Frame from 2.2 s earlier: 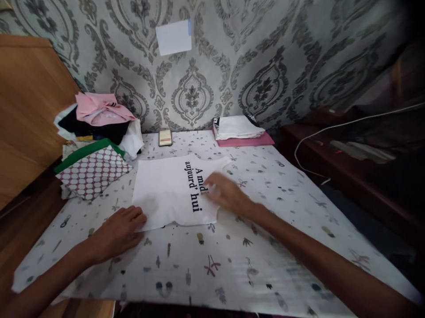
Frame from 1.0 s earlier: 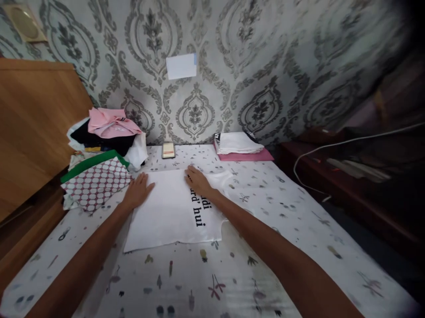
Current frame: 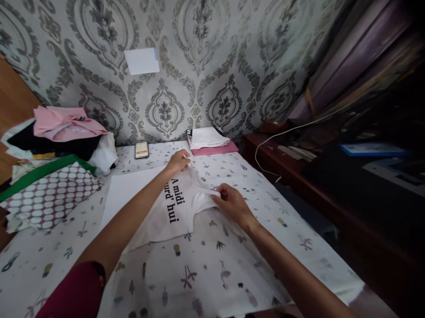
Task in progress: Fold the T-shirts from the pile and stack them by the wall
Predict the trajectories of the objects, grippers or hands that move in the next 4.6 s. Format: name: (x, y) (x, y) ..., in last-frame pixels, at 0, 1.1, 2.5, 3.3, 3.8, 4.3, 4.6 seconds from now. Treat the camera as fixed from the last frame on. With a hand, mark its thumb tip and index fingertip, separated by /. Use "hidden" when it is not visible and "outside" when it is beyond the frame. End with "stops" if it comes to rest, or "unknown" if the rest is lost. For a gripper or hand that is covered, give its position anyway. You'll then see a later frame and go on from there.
white sleeveless shirt with black lettering: (161, 205) (135, 203) (135, 215) (132, 205) (137, 204) (138, 212) (138, 212)
left hand: (191, 160)/(190, 158) (121, 180)/(120, 175) (159, 187)/(158, 175) (154, 234)/(156, 230) (132, 224)/(137, 210) (133, 199)/(131, 182) (124, 188)/(125, 178)
right hand: (213, 195)/(217, 196) (105, 230)/(102, 226) (147, 221)/(154, 232) (167, 233)/(161, 234) (154, 229)/(159, 240) (139, 183)/(142, 172) (149, 172)/(148, 165)

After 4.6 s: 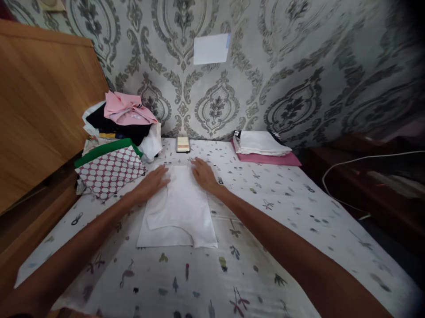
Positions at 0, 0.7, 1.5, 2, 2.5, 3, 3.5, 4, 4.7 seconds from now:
white sleeveless shirt with black lettering: (179, 205) (178, 202) (178, 213) (178, 214) (176, 214) (177, 211) (177, 233) (176, 250) (178, 237)
left hand: (168, 181)/(168, 170) (157, 173)/(159, 170) (165, 186)/(165, 183) (167, 204)/(169, 197) (153, 192)/(156, 192) (155, 193)/(155, 186) (136, 231)/(148, 229) (150, 223)/(164, 218) (150, 221)/(154, 202)
right hand: (193, 169)/(191, 162) (200, 168)/(197, 163) (204, 186)/(198, 182) (199, 200)/(195, 199) (201, 191)/(198, 195) (199, 194)/(200, 188) (215, 226)/(207, 231) (204, 220)/(188, 214) (192, 231)/(206, 202)

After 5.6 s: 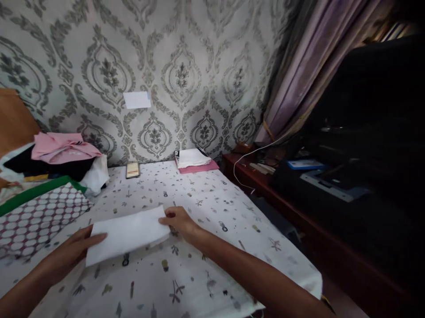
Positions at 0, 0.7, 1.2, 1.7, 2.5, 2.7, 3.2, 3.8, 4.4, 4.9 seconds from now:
white sleeveless shirt with black lettering: (129, 233) (190, 153) stops
green polo shirt: (37, 190) (37, 190) (37, 190) (37, 190) (47, 186) (48, 185) (8, 154) (42, 210) (34, 210) (142, 239)
white garment with red lattice pattern: (39, 219) (39, 219) (39, 219) (39, 219) (51, 212) (49, 213) (7, 186) hidden hidden (32, 220)
left hand: (108, 229)/(107, 227) (181, 150)/(180, 149) (180, 149)/(176, 146) (188, 165)/(186, 158) (47, 200)/(33, 185) (47, 201)/(36, 191) outside (47, 229)/(44, 214) (23, 190)/(21, 192) (158, 287)/(160, 290)
right hand: (158, 221)/(164, 219) (205, 148)/(206, 147) (202, 148)/(202, 145) (190, 152)/(190, 154) (166, 230)/(155, 224) (166, 228)/(155, 224) (165, 229)/(156, 225) (164, 229)/(156, 225) (161, 229)/(157, 226) (182, 203)/(169, 212)

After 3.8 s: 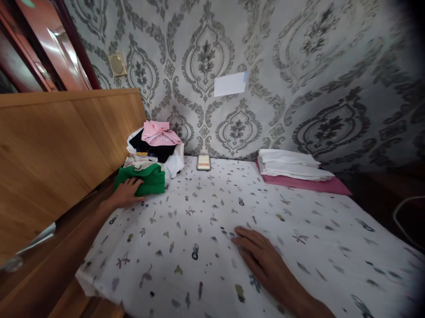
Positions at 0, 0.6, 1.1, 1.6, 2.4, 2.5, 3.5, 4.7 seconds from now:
green polo shirt: (143, 180) (141, 180) (221, 254) (217, 252) (225, 256) (224, 248) (223, 234) (228, 257)
left hand: (144, 195)/(143, 183) (137, 164)/(136, 165) outside (179, 218)/(177, 214) (182, 210)/(183, 209) (182, 197)/(182, 196) (162, 256)/(175, 248) (253, 208)/(253, 204)
right hand: (243, 251)/(232, 240) (241, 250)/(232, 241) (282, 235)/(256, 236) (270, 239)/(270, 232) (260, 209)/(260, 206) (265, 197)/(264, 196) outside (317, 234)/(309, 227)

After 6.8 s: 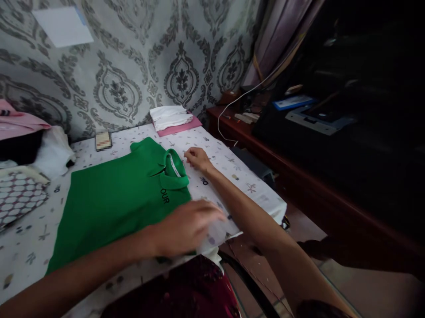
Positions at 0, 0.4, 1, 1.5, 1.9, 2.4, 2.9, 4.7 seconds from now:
green polo shirt: (120, 199) (124, 196) (123, 201) (124, 203) (124, 200) (123, 189) (122, 188) (133, 186)
left hand: (207, 219)/(228, 219) (175, 179)/(177, 178) (165, 202)/(170, 197) (123, 245)/(132, 226) (84, 258)/(96, 244) (59, 227)/(62, 225) (63, 226)/(64, 222) (73, 177)/(76, 175)
right hand: (184, 154)/(185, 156) (189, 176)/(179, 179) (185, 175)/(185, 178) (184, 199)/(171, 190) (191, 247)/(176, 246) (164, 165)/(167, 168) (175, 185)/(169, 175) (144, 141)/(144, 139)

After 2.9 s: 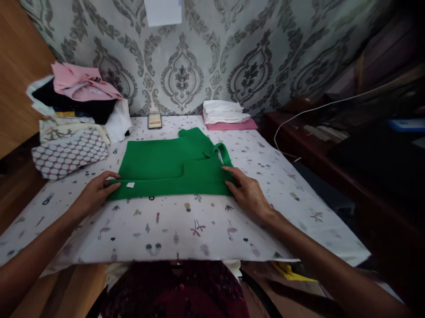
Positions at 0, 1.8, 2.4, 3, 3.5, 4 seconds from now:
green polo shirt: (173, 167) (176, 169) (177, 173) (178, 173) (173, 174) (180, 175)
left hand: (123, 182)/(120, 179) (132, 144)/(133, 144) (123, 149)/(128, 148) (123, 146)/(127, 147) (132, 157)/(137, 153) (186, 152)/(192, 156)
right hand: (227, 181)/(221, 169) (201, 128)/(202, 126) (211, 161)/(208, 162) (211, 148)/(204, 147) (209, 166)/(204, 163) (224, 148)/(216, 146)

